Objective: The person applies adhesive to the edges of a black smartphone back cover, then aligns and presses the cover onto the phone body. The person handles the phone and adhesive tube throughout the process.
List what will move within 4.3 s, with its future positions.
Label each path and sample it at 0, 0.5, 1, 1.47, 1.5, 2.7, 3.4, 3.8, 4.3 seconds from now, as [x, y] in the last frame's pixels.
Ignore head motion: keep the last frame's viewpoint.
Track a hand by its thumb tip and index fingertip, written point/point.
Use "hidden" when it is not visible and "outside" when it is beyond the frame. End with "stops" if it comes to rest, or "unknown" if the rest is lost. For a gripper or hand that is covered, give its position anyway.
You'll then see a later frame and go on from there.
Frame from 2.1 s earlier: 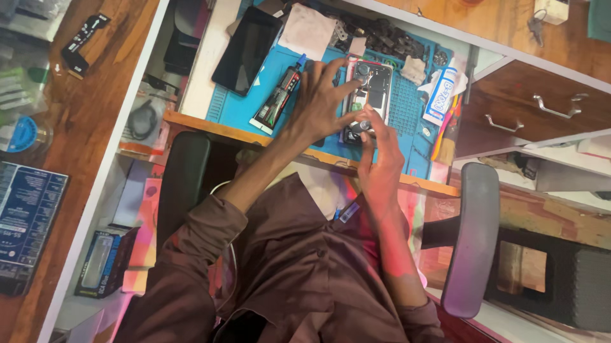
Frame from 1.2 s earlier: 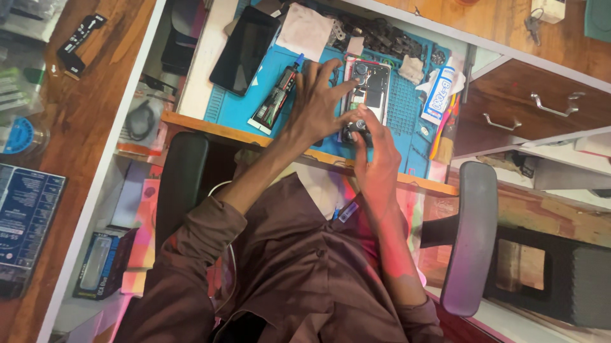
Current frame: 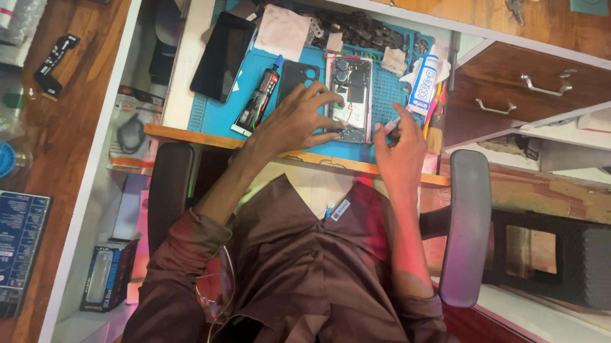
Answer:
black smartphone back cover: [297, 78] [297, 78] [297, 78] [297, 78] [297, 78] [297, 78] [286, 99] [286, 99] [281, 95]
opened smartphone body: [349, 99] [349, 100] [356, 93] [359, 92] [359, 92] [344, 91] [339, 69] stops
small gray screwdriver: [390, 126] [389, 125] [392, 127] [393, 123] [393, 123] hidden hidden [371, 121] [371, 121]
left hand: [336, 141]/[342, 129] [334, 139]/[333, 134] [327, 128]/[335, 118] [337, 125]/[341, 118] [340, 126]/[343, 118] [324, 133]/[333, 116] [295, 112]/[287, 72] [283, 91]/[282, 70] [287, 93]/[274, 55]
right hand: [380, 127]/[395, 104] [378, 126]/[393, 106] [378, 128]/[394, 106] [377, 128]/[389, 108] [377, 128]/[388, 108] [358, 108]/[366, 90] [357, 112]/[362, 96] [276, 120]/[309, 115] [285, 113]/[297, 111]

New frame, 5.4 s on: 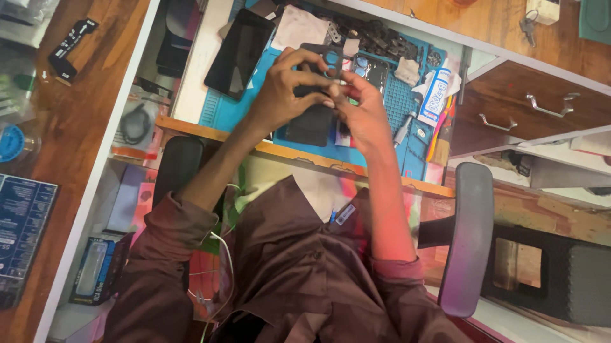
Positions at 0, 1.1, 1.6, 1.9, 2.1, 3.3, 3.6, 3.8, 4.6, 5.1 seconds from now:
black smartphone back cover: [314, 100] [356, 131] [362, 154] [361, 158] [361, 158] [344, 160] [343, 173] [345, 172] [287, 109] [293, 117]
red and blue No.7000 adhesive tube: [273, 110] [273, 110] [273, 110] [273, 110] [273, 110] [273, 110] [273, 110] [273, 110] [321, 139] [341, 149]
left hand: [330, 104]/[333, 84] [327, 97]/[329, 88] [355, 128]/[370, 125] [350, 123]/[368, 125] [349, 124]/[367, 124] [363, 123]/[377, 114] [368, 148]/[372, 135] [372, 147]/[383, 133] [262, 61]/[275, 35] [271, 68]/[293, 72]
right hand: [331, 89]/[332, 73] [377, 146]/[374, 110] [390, 129]/[383, 125] [399, 141]/[390, 129] [407, 141]/[400, 126] [418, 103]/[425, 106] [433, 95]/[455, 86] [421, 91]/[436, 81] [299, 147]/[305, 112] [346, 167]/[344, 138]

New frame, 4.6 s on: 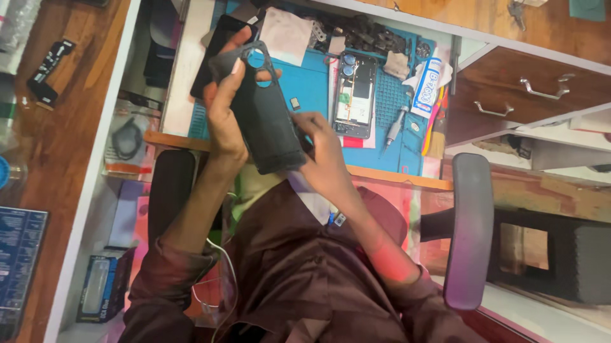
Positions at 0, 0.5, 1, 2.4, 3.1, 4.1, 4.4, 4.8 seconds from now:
black smartphone back cover: [262, 111] [269, 118] [277, 127] [332, 179] [314, 194] [306, 162] [318, 168] [325, 174]
red and blue No.7000 adhesive tube: [304, 138] [323, 146] [414, 126] [384, 105] [390, 109] [422, 164] [413, 178] [415, 194]
left hand: [234, 65]/[245, 37] [247, 70]/[270, 73] [283, 87]/[293, 94] [350, 188]/[378, 125] [334, 193]/[351, 148] [240, 106]/[323, 90] [251, 109]/[338, 102] [247, 117]/[354, 114]
right hand: [284, 148]/[285, 112] [331, 164]/[325, 134] [413, 130]/[412, 122] [386, 147]/[381, 120] [356, 115]/[390, 113] [440, 164]/[434, 138] [458, 161]/[421, 146] [475, 220]/[424, 157]

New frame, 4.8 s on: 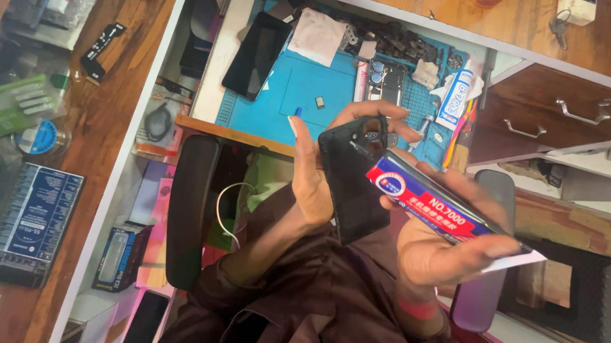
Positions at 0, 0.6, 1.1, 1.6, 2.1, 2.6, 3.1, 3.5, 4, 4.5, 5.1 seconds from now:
red and blue No.7000 adhesive tube: [444, 210] [426, 204] [414, 210] [415, 214] [413, 211] [408, 209] [410, 208] [415, 207] [418, 206] [430, 200] [438, 196]
left hand: [282, 115]/[388, 122] [301, 126]/[403, 129] [302, 122]/[398, 118] [306, 121]/[398, 116] [304, 124]/[396, 116] [305, 122]/[395, 114] [304, 123]/[395, 115] [304, 123]/[395, 115] [305, 125]/[395, 115] [305, 125]/[395, 114] [306, 124]/[393, 106]
right hand: [505, 244]/[455, 173] [457, 227]/[431, 171] [436, 225]/[414, 176] [438, 226]/[410, 181] [439, 228]/[412, 180] [436, 224]/[411, 177] [437, 221]/[410, 178] [440, 220]/[415, 176] [445, 221]/[418, 175] [461, 213]/[432, 172] [465, 208]/[438, 170]

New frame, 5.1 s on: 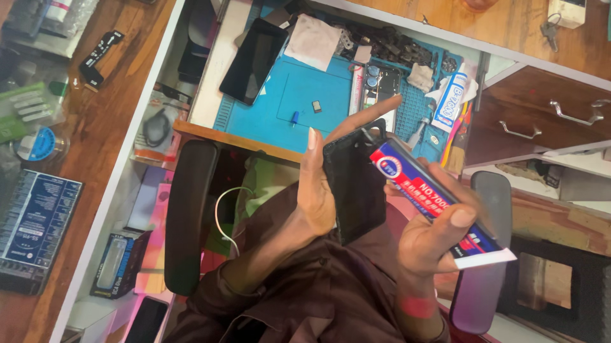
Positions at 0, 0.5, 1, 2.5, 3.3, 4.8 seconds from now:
black smartphone back cover: [355, 183] [355, 184] [357, 186] [356, 161] [381, 160] [380, 148]
red and blue No.7000 adhesive tube: [435, 198] [430, 204] [446, 199] [454, 164] [489, 184] [402, 201]
left hand: [304, 127]/[390, 109] [304, 129]/[391, 112] [300, 124]/[392, 112] [263, 153]/[332, 75] [357, 121]/[417, 118] [357, 115]/[409, 112]
right hand: [462, 209]/[436, 172] [461, 215]/[432, 173] [475, 206]/[447, 172] [492, 176]/[441, 139] [531, 206]/[511, 164] [426, 204]/[408, 178]

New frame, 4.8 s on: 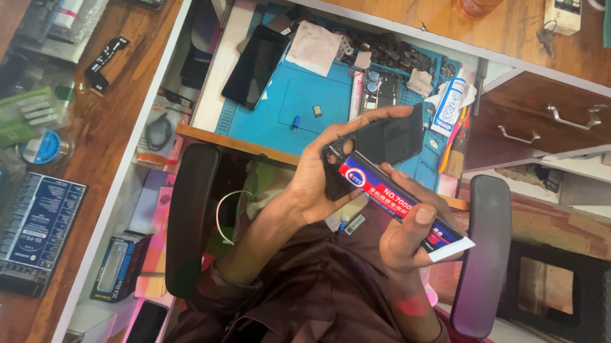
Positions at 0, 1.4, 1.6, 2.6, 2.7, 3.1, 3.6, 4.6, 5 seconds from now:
red and blue No.7000 adhesive tube: [399, 201] [407, 199] [407, 201] [414, 201] [418, 198] [421, 198] [415, 202] [422, 200] [426, 199]
right hand: [423, 204]/[406, 179] [434, 201]/[416, 181] [433, 203]/[414, 180] [443, 201]/[418, 181] [444, 202]/[428, 176] [450, 199]/[425, 174] [443, 205]/[419, 181] [450, 202]/[428, 179] [455, 199]/[434, 178]

